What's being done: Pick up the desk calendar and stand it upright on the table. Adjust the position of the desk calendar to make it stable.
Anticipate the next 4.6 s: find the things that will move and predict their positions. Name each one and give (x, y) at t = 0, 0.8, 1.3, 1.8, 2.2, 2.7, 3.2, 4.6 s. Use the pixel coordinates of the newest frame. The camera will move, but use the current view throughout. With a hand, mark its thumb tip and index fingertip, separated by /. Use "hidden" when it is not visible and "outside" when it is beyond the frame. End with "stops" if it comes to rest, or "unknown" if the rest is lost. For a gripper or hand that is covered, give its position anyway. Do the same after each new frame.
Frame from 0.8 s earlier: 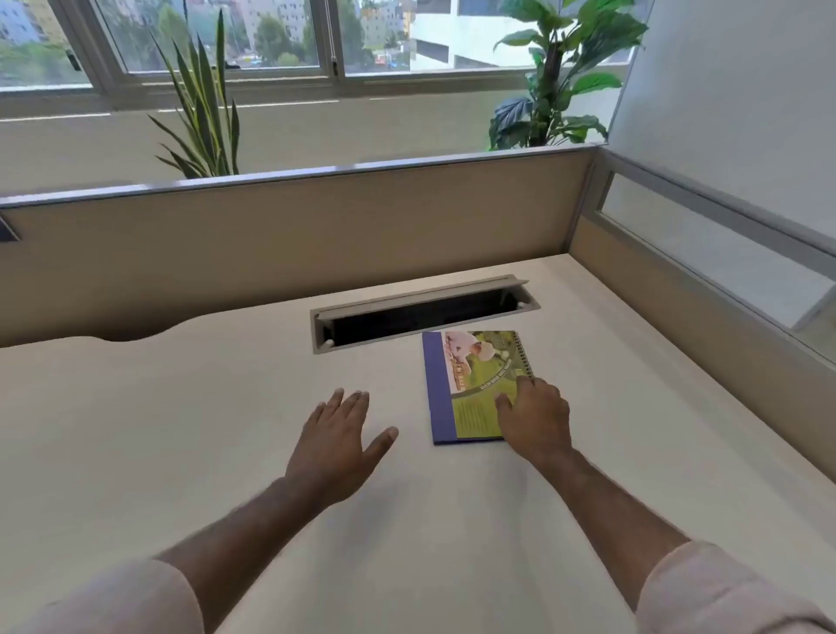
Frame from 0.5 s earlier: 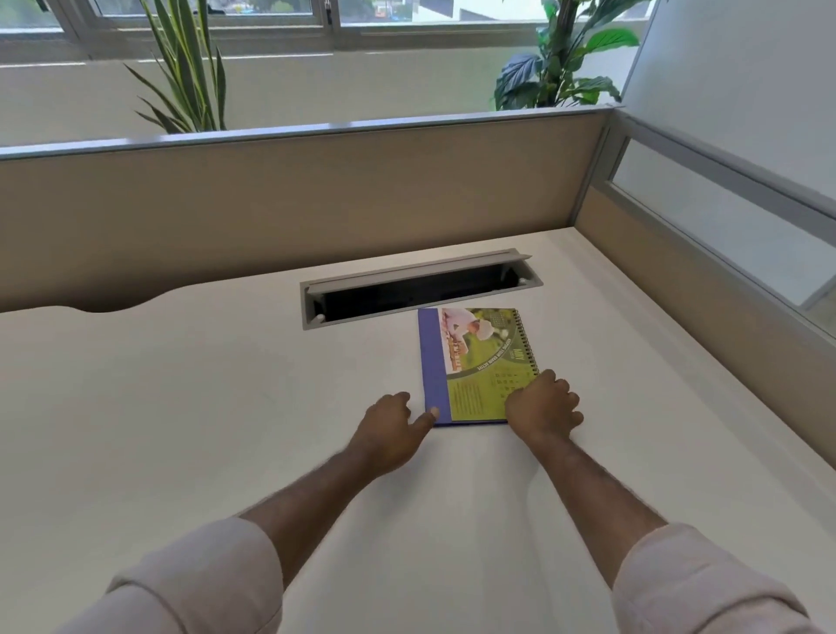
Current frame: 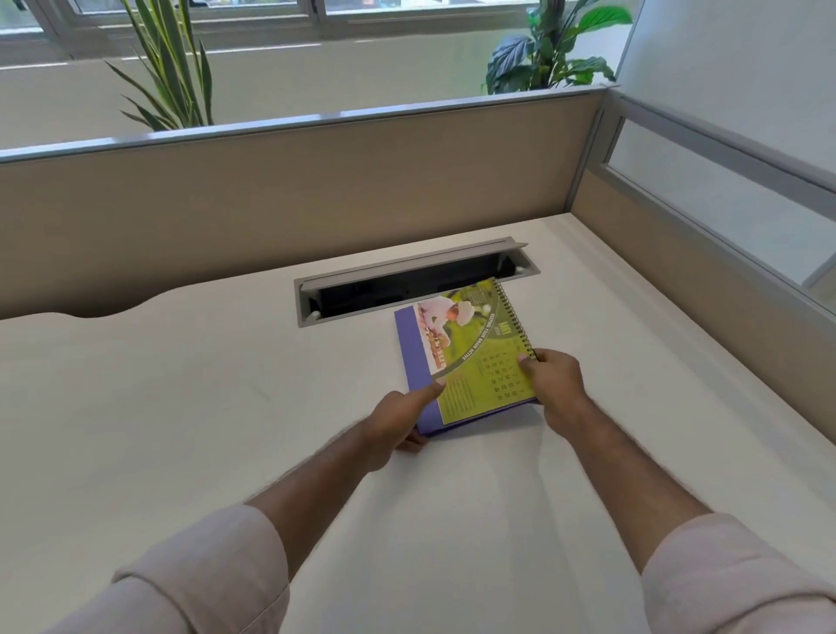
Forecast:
green and blue spiral desk calendar: (468, 356) (393, 375) (384, 393) (397, 393) (393, 375) (399, 389) (409, 382) (407, 387)
left hand: (443, 378)/(431, 403) (293, 350)/(319, 367) (309, 389)/(319, 420) (302, 411)/(327, 413) (317, 377)/(325, 381) (323, 409)/(340, 405) (325, 410)/(320, 410) (337, 429)/(319, 428)
right hand: (522, 358)/(513, 363) (451, 341)/(436, 335) (435, 341)/(429, 329) (492, 314)/(468, 324) (476, 305)/(464, 311) (498, 308)/(478, 321) (502, 356)/(470, 359) (482, 425)/(495, 423)

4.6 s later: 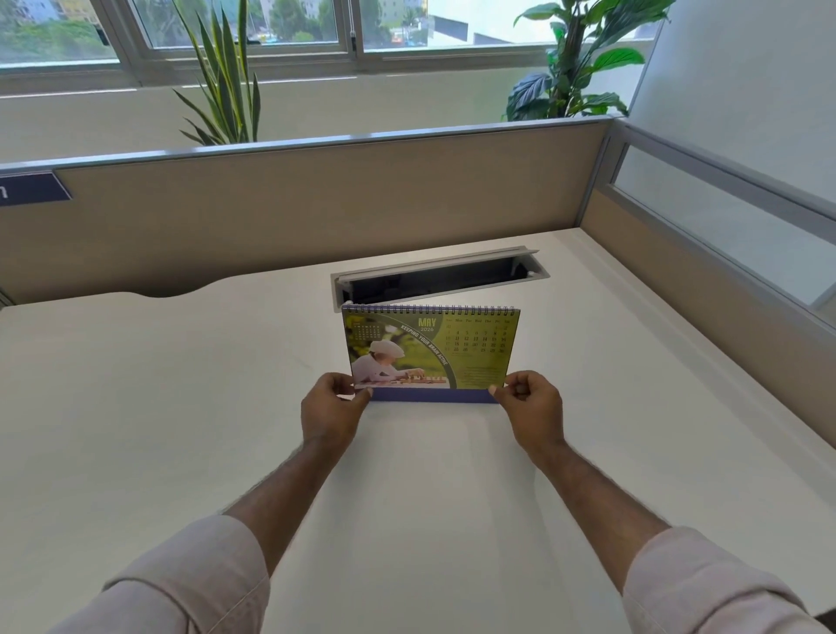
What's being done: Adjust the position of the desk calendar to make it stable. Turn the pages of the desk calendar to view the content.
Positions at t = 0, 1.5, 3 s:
left hand: (370, 387)/(354, 385) (348, 391)/(351, 375) (358, 296)/(356, 298)
right hand: (493, 391)/(505, 390) (528, 379)/(518, 375) (509, 268)/(502, 277)

